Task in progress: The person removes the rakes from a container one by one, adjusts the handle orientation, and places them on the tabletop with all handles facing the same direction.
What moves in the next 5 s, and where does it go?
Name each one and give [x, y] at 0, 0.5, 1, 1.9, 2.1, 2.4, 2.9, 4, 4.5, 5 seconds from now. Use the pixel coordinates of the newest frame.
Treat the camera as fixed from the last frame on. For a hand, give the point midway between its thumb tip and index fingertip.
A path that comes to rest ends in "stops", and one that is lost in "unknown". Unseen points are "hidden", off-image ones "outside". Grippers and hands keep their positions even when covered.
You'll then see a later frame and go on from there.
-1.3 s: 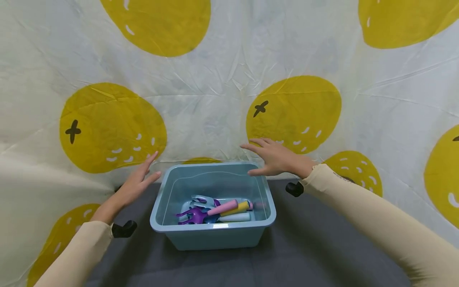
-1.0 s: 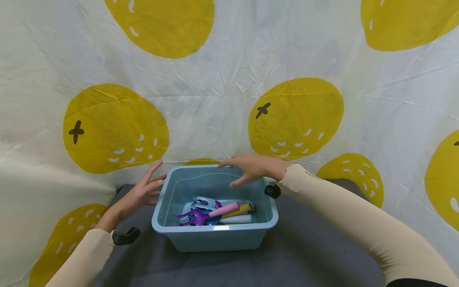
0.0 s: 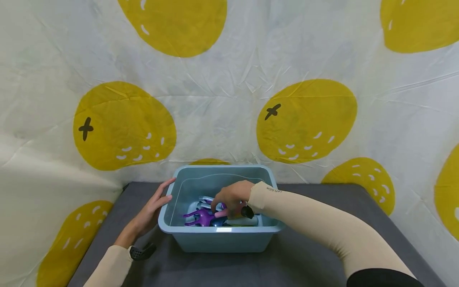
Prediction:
purple rake with pink handle: [217, 214] [217, 214] [219, 196] [289, 168] [305, 171] [324, 183] [339, 205] [344, 205] stops
right hand: [225, 218] [220, 219] [226, 198] [295, 174] [311, 178] [328, 189] [346, 210] [351, 211] [352, 205] [334, 181]

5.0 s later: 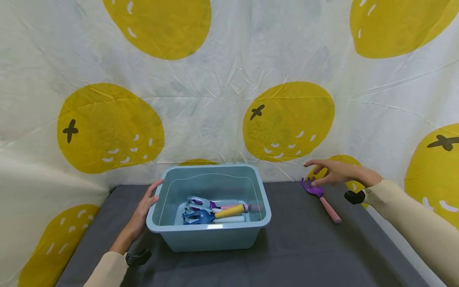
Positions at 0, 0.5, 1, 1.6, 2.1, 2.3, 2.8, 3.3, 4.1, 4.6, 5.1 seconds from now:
blue rake with yellow handle: [217, 215] [217, 215] [217, 215] [217, 215] [218, 216] [218, 216] [215, 212] [218, 195] [258, 156] [286, 167] [299, 186]
right hand: [315, 176] [280, 162] [233, 173] [220, 203] [225, 216] [225, 217] [224, 213] [226, 197] [266, 161] [290, 173] [302, 191]

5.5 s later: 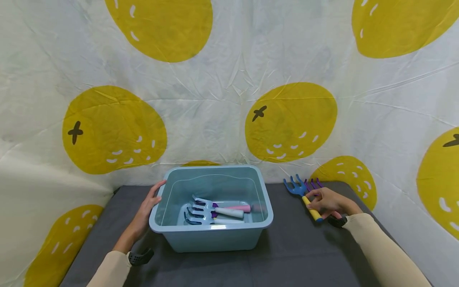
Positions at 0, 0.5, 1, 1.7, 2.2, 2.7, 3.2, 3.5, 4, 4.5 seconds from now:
blue rake with yellow handle: [305, 199] [308, 203] [309, 201] [287, 190] stops
light blue rake with pale handle: [215, 210] [215, 210] [215, 210] [215, 210] [215, 210] [215, 210] [215, 210] [215, 210] [205, 207] [206, 207]
right hand: [312, 203] [317, 207] [319, 207] [313, 195] [288, 171] [252, 171] [227, 195] [220, 209] [226, 223] [225, 225]

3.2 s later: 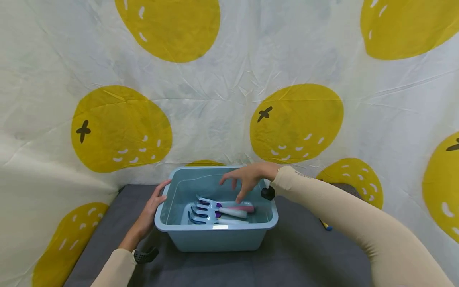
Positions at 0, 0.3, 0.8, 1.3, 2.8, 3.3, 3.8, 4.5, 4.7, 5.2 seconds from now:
light blue rake with pale handle: [219, 210] [219, 210] [219, 210] [218, 210] [221, 212] [220, 201] [225, 175] [263, 162] [276, 166] [293, 185]
right hand: [232, 195] [225, 209] [230, 223] [230, 226] [232, 214] [230, 204] [232, 179] [270, 167] [284, 170] [301, 189]

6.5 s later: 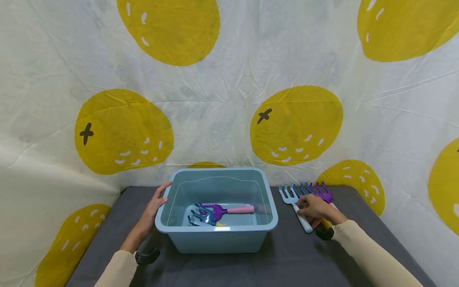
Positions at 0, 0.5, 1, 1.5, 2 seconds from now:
right hand: [303, 212] [303, 212] [299, 189] [276, 171] [242, 178]

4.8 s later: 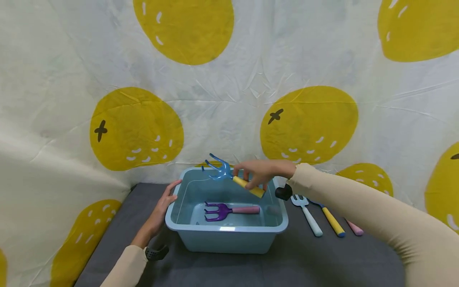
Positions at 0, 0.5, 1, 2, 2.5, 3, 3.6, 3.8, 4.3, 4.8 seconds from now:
blue rake with yellow handle: [235, 179] [284, 172] [330, 192] hidden hidden [383, 262] stops
right hand: [244, 185] [291, 179] [338, 200] unknown

